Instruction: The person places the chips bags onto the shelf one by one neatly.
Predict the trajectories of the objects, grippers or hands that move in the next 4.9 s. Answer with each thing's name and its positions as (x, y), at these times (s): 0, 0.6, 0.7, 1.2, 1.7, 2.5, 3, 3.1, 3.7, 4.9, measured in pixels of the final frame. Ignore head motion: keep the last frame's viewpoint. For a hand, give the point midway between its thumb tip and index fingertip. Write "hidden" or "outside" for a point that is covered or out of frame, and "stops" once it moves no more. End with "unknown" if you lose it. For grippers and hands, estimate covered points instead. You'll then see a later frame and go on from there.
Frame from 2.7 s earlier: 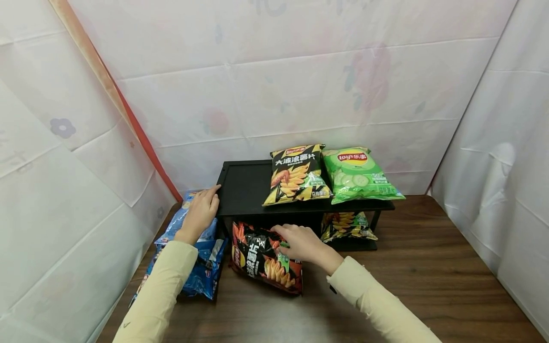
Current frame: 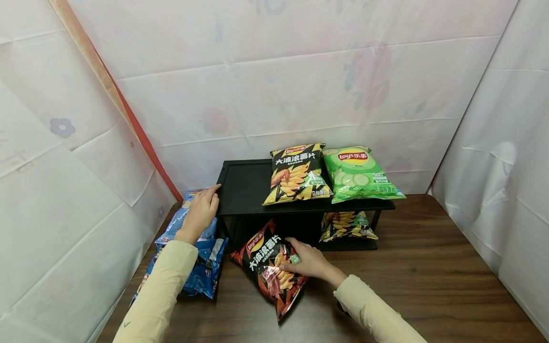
red and black chips bag: (272, 268) (272, 267) (271, 266) (272, 260) (284, 243) (292, 228) stops
right hand: (275, 253) (273, 253) (272, 252) (274, 245) (289, 228) (297, 214) (301, 213) (300, 213) (298, 211) (294, 219)

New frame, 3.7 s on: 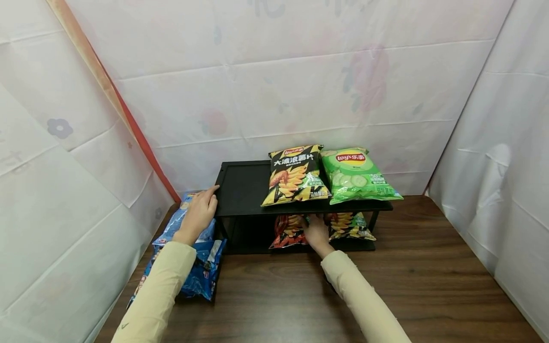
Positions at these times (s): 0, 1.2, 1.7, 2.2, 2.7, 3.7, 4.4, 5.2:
left hand: (209, 190) (209, 190) (209, 190) (205, 191) (196, 196) (190, 236) (192, 263) (190, 279)
right hand: (296, 212) (292, 220) (293, 219) (298, 221) (313, 226) (375, 213) (380, 206) (377, 205)

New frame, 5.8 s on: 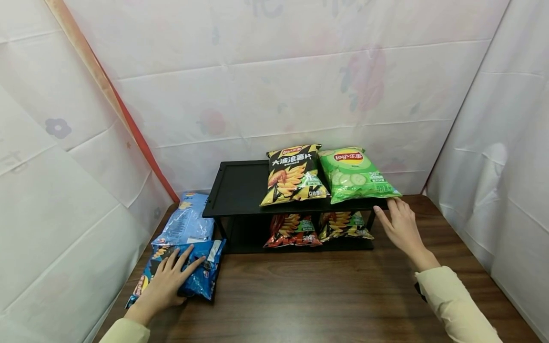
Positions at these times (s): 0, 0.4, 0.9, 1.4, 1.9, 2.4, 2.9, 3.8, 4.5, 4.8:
dark blue and black chips bag: (179, 272) (179, 271) (178, 272) (179, 271) (180, 270) (181, 269) (181, 265) (185, 256) stops
left hand: (189, 281) (188, 281) (183, 278) (182, 277) (177, 276) (178, 270) (178, 262) (187, 248) stops

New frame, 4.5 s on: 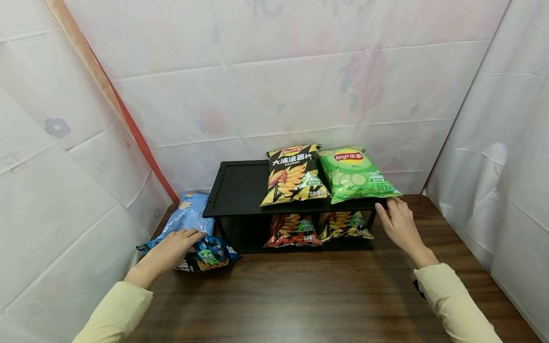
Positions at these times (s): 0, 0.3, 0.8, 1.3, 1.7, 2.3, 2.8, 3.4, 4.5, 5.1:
dark blue and black chips bag: (188, 252) (188, 253) (188, 257) (193, 255) (196, 252) (196, 264) (198, 268) stops
left hand: (192, 244) (190, 246) (187, 246) (194, 241) (199, 236) (203, 245) (204, 247) (184, 235) (184, 242) (175, 247)

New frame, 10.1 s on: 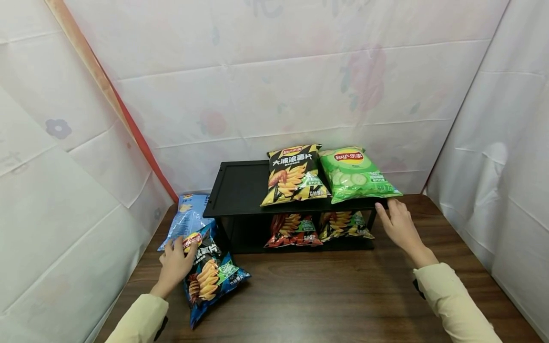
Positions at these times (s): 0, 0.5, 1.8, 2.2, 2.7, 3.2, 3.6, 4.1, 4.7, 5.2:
dark blue and black chips bag: (203, 271) (204, 271) (202, 272) (200, 272) (194, 266) (185, 256) (177, 243) (172, 234) (168, 225) (176, 213)
left hand: (180, 240) (184, 243) (184, 246) (182, 246) (175, 240) (164, 230) (155, 220) (150, 209) (146, 196) (155, 182)

